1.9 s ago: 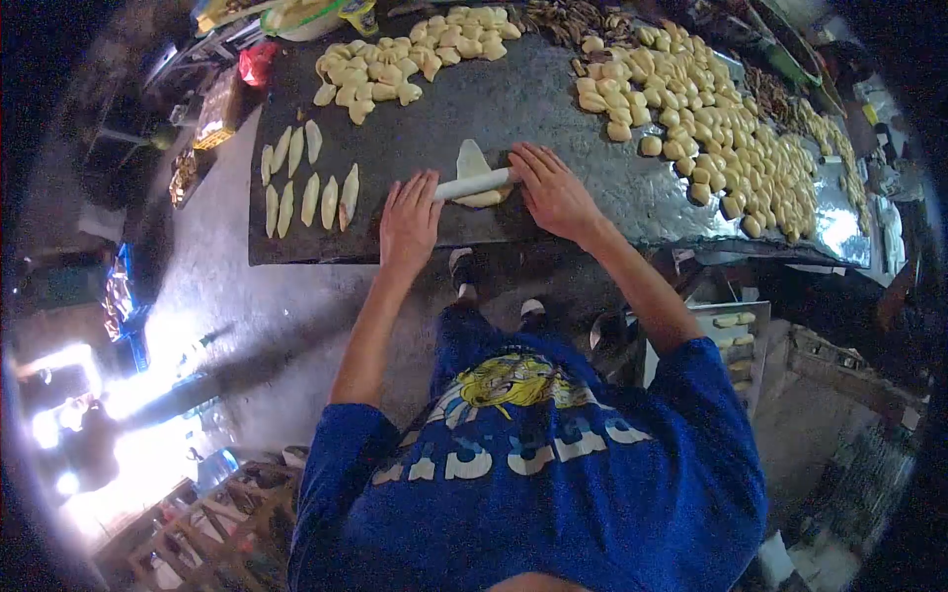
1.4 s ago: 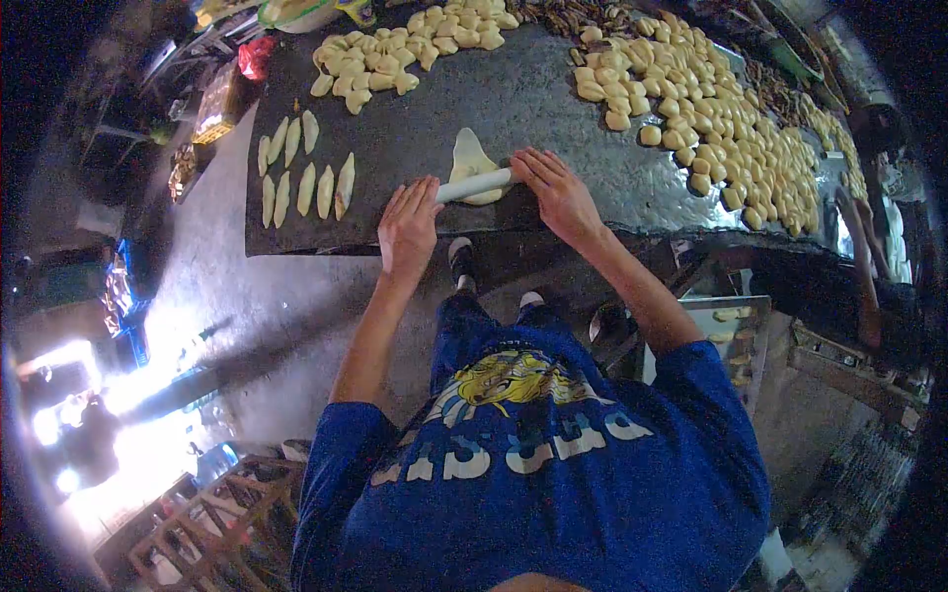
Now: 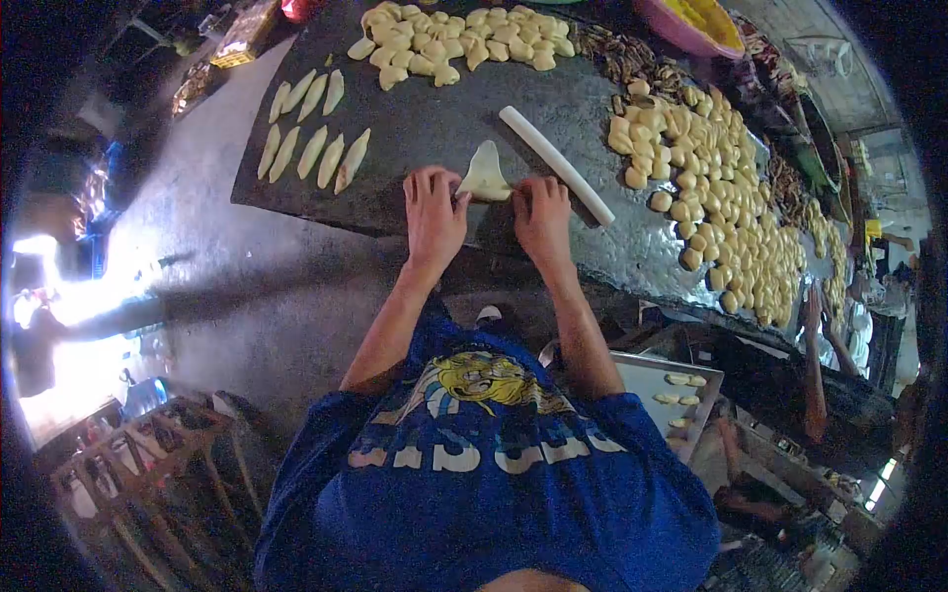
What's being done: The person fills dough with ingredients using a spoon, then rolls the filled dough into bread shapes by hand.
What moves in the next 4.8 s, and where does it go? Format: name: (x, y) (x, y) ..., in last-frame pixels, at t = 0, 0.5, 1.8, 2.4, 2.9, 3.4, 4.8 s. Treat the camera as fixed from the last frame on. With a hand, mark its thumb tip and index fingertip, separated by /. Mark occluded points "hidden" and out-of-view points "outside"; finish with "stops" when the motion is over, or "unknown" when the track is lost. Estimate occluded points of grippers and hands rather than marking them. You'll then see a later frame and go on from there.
pale dough piece: (484, 176) (494, 149) (350, 100) stops
pale dough piece: (360, 49) (360, 49) (354, 48) (373, 149) (461, 181) outside (433, 191)
left hand: (464, 197)/(456, 177) (453, 89)/(438, 69) (262, 163)/(249, 147) (355, 165)/(352, 147) (473, 156)/(476, 124) (364, 83)/(359, 48) (403, 180)/(417, 181)
right hand: (514, 199)/(522, 185) (543, 117)/(565, 107) (361, 46)/(353, 36) (365, 153)/(374, 121) (491, 160)/(460, 154) outside (452, 174)/(450, 190)

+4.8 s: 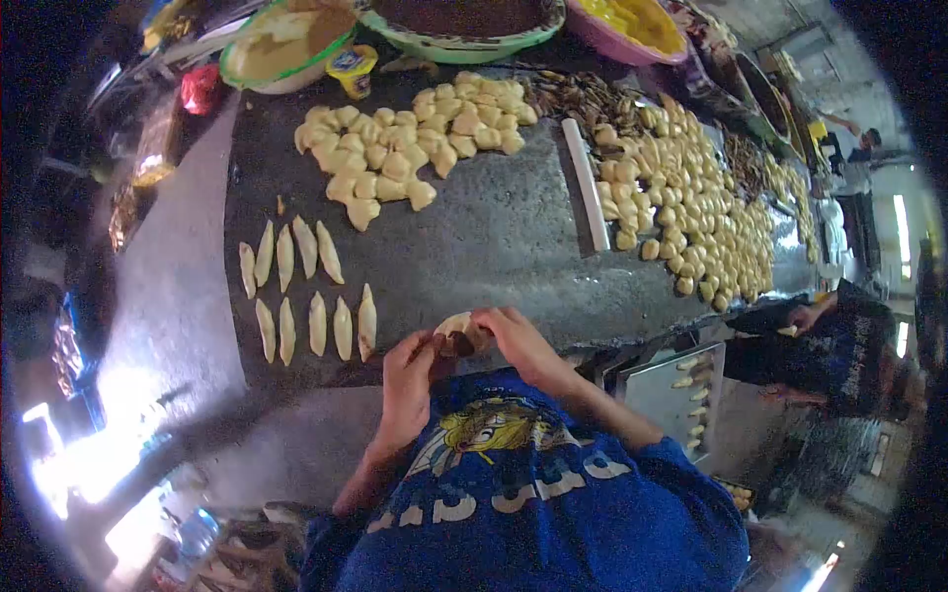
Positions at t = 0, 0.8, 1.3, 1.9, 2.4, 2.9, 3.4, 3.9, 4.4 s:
pale dough piece: (461, 334) (458, 312) (435, 314) (494, 319) (500, 345) (456, 319) (487, 295) (540, 321) (545, 340)
brown filling slice: hidden hidden hidden (530, 301) (623, 139) hidden hidden hidden hidden
brown filling slice: hidden hidden hidden hidden hidden hidden (540, 256) (549, 325) hidden
left hand: (435, 343)/(444, 334) (430, 306)/(442, 296) (403, 309)/(415, 298) (457, 315)/(467, 303) (468, 339)/(481, 328) (418, 310)/(433, 297) (454, 285)/(469, 275) (519, 317)/(526, 298) (553, 343)/(552, 328)
right hand: (477, 319)/(475, 328) (593, 119)/(596, 117) (593, 111)/(601, 108) (548, 311)/(551, 294) (625, 150)/(624, 140) (609, 101)/(606, 89) (544, 269)/(548, 248) (571, 354)/(564, 349) (561, 347)/(557, 321)

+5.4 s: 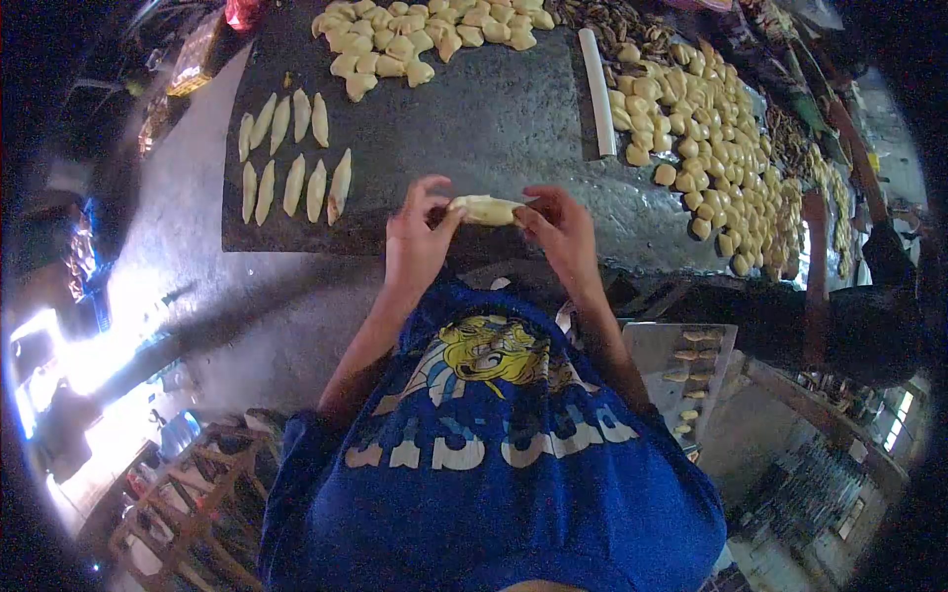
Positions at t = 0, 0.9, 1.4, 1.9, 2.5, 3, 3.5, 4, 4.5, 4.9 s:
white rolling pin: (598, 92) (591, 85) (469, 188) (476, 179) (482, 138) (477, 198) (471, 182) (471, 209) (472, 187) (476, 136)
left hand: (453, 207)/(453, 197) (456, 228)/(450, 188) (438, 218)/(440, 172) (456, 179)/(442, 133) (466, 95)/(448, 50) (445, 203)/(434, 165) (437, 198)/(432, 164) (435, 233)/(437, 201) (439, 193)/(424, 155) (445, 93)/(430, 55)
right hand: (521, 207)/(524, 205) (586, 100)/(596, 101) (521, 202)/(507, 176) (509, 180)/(516, 138) (519, 135)/(515, 97) (529, 226)/(528, 186) (533, 203)/(519, 172) (543, 223)/(523, 199) (520, 192)/(523, 158) (512, 100)/(530, 69)

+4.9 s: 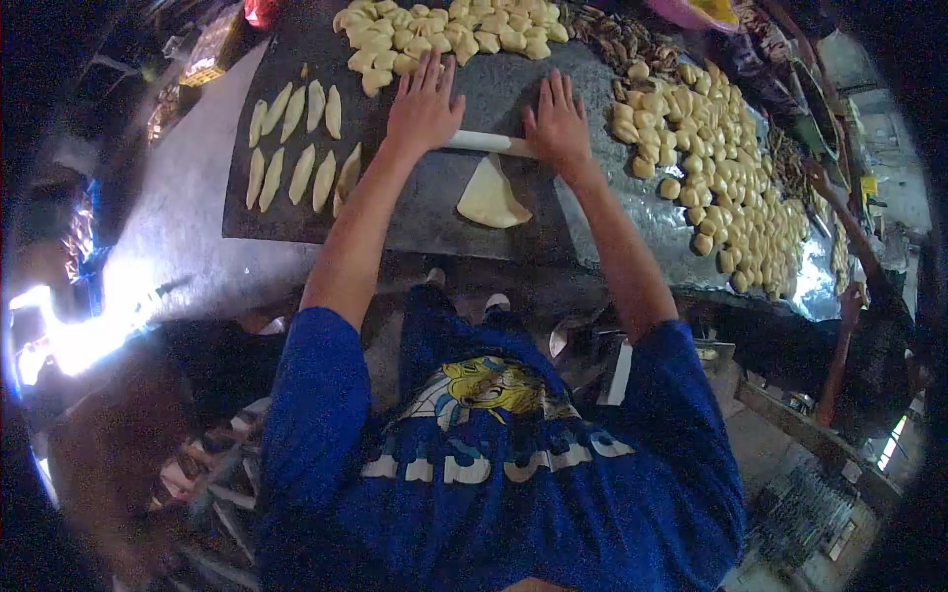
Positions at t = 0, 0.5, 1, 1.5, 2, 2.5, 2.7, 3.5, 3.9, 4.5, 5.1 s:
white rolling pin: (486, 142) (488, 179) (483, 204) (570, 88) stops
pale dough piece: (492, 197) (492, 197) (492, 197) (492, 198) (492, 184) (493, 133) (485, 132) (361, 119) stops
pale dough piece: (436, 74) (436, 74) (436, 74) (436, 74) (436, 74) (436, 74) (436, 74) (434, 72) (410, 68) (410, 71) (559, 209)
left hand: (460, 95)/(448, 57) (452, 152)/(443, 110) (449, 233)/(451, 195) (470, 229)/(465, 215) (451, 167)/(429, 142) (442, 21)/(428, 1) (388, 86)/(372, 63) (303, 189)/(286, 164) (314, 184)/(296, 159) (349, 179)/(331, 152) (539, 217)/(538, 200)
right hand: (525, 106)/(544, 77) (537, 207)/(528, 174) (558, 223)/(546, 194) (533, 229)/(525, 209) (534, 178)/(545, 153) (542, 76)/(560, 65) (504, 124)/(502, 103) (429, 76)/(439, 53) (390, 81)/(394, 63) (408, 73)/(406, 57) (546, 228)/(564, 206)

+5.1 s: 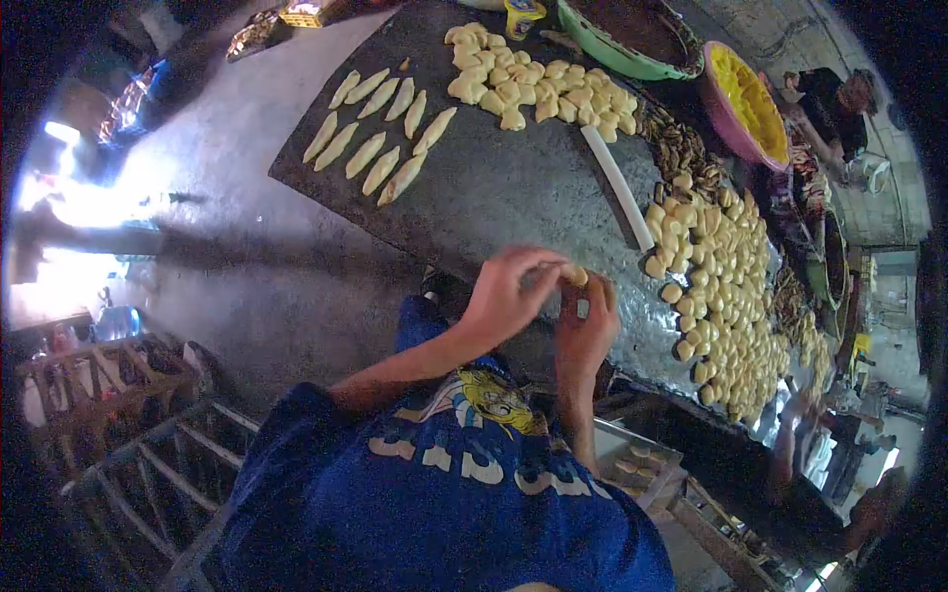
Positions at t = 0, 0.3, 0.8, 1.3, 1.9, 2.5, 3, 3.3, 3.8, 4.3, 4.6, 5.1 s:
pale dough piece: (575, 275) (582, 189) (579, 40) (604, 15) (496, 153) (503, 226) (500, 178) (496, 171) (521, 208) (572, 256) (553, 253) (542, 258)
left hand: (557, 275)/(561, 261) (610, 316)/(623, 290) (514, 105)/(494, 59) (416, 122)/(424, 104) (465, 142)/(499, 145) (486, 197)/(503, 196) (489, 162)/(512, 166) (474, 162)/(502, 155) (499, 193)/(528, 187) (560, 259)/(576, 251) (551, 248)/(551, 248) (540, 250)/(536, 248)
right hand: (558, 287)/(581, 273) (591, 306)/(589, 294) (651, 41)/(590, 18) outside/(605, 14) (522, 106)/(494, 140) (534, 225)/(513, 216) (674, 179)/(676, 170) (672, 175)/(676, 164) (541, 235)/(541, 207) (579, 261)/(590, 247) (570, 256)/(579, 246) (564, 262)/(565, 255)

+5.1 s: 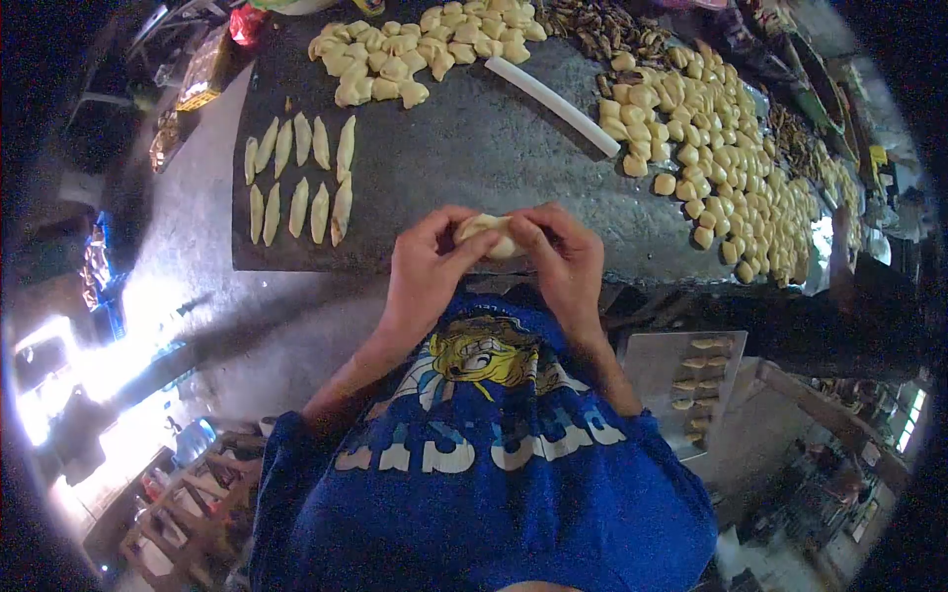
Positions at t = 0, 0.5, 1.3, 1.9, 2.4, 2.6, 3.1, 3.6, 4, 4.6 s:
white rolling pin: (554, 107) (554, 107) (554, 107) (552, 102) (465, 213) (470, 211) (487, 188) (497, 169) (479, 209) (476, 203)
left hand: (483, 230)/(482, 226) (477, 230)/(474, 222) (455, 228)/(448, 197) (468, 253)/(449, 209) (444, 250)/(432, 205) (445, 229)/(436, 185) (461, 164)/(444, 120) (460, 140)/(442, 95) (448, 222)/(435, 183) (436, 222)/(435, 188)
right hand: (514, 230)/(514, 220) (515, 230)/(515, 218) (534, 230)/(536, 212) (568, 153)/(577, 121) (524, 225)/(509, 198) (518, 225)/(504, 196) (507, 168)/(521, 128) (535, 189)/(528, 155) (526, 251)/(524, 215) (535, 228)/(525, 198)

